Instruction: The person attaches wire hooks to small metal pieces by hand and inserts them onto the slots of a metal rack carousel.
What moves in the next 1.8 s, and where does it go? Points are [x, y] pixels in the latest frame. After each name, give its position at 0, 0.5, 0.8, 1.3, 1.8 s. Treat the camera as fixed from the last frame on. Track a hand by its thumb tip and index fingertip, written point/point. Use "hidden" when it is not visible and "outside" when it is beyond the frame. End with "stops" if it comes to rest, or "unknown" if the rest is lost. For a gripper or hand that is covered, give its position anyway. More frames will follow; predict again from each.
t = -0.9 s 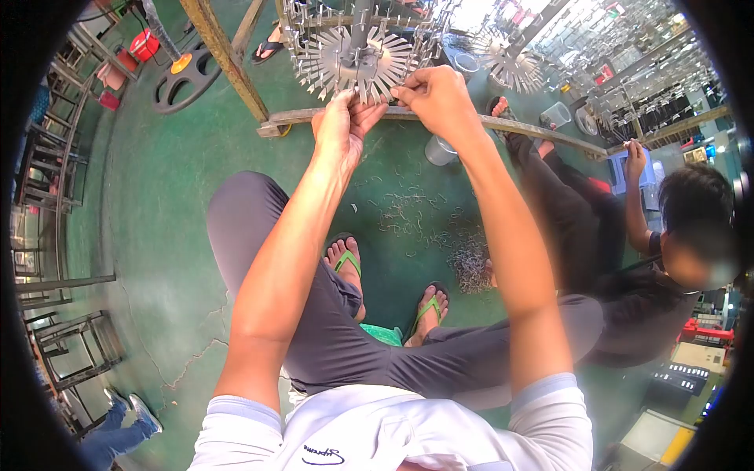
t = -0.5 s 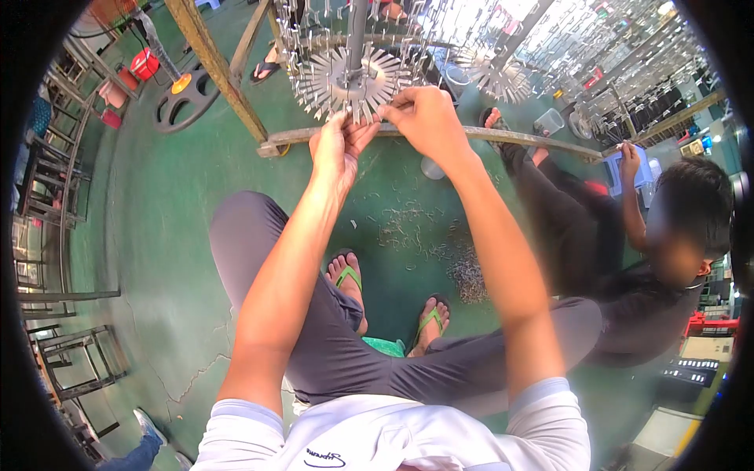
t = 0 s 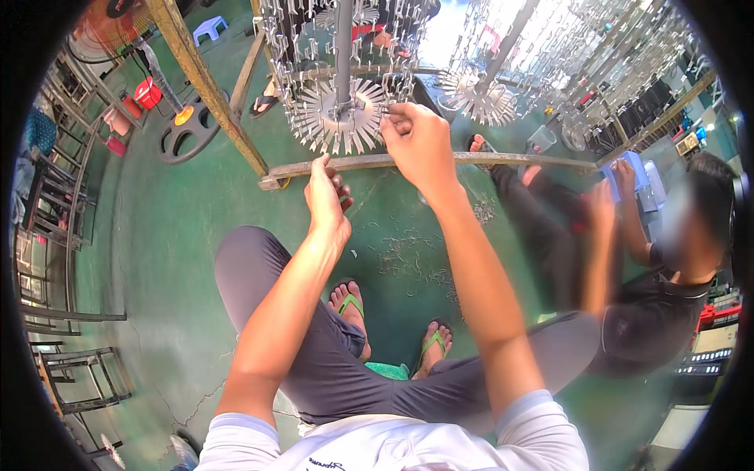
small metal piece with wire hook: [385, 114] [379, 86] [384, 61] [385, 50] [390, 42]
left hand: [327, 154]/[336, 167] [340, 133]/[352, 146] [348, 124]/[354, 120] [376, 117]/[365, 93] [398, 101]/[367, 67]
right hand: [385, 120]/[392, 108] [382, 91]/[384, 87] [388, 70]/[387, 64] [386, 55]/[384, 54] [396, 48]/[396, 43]

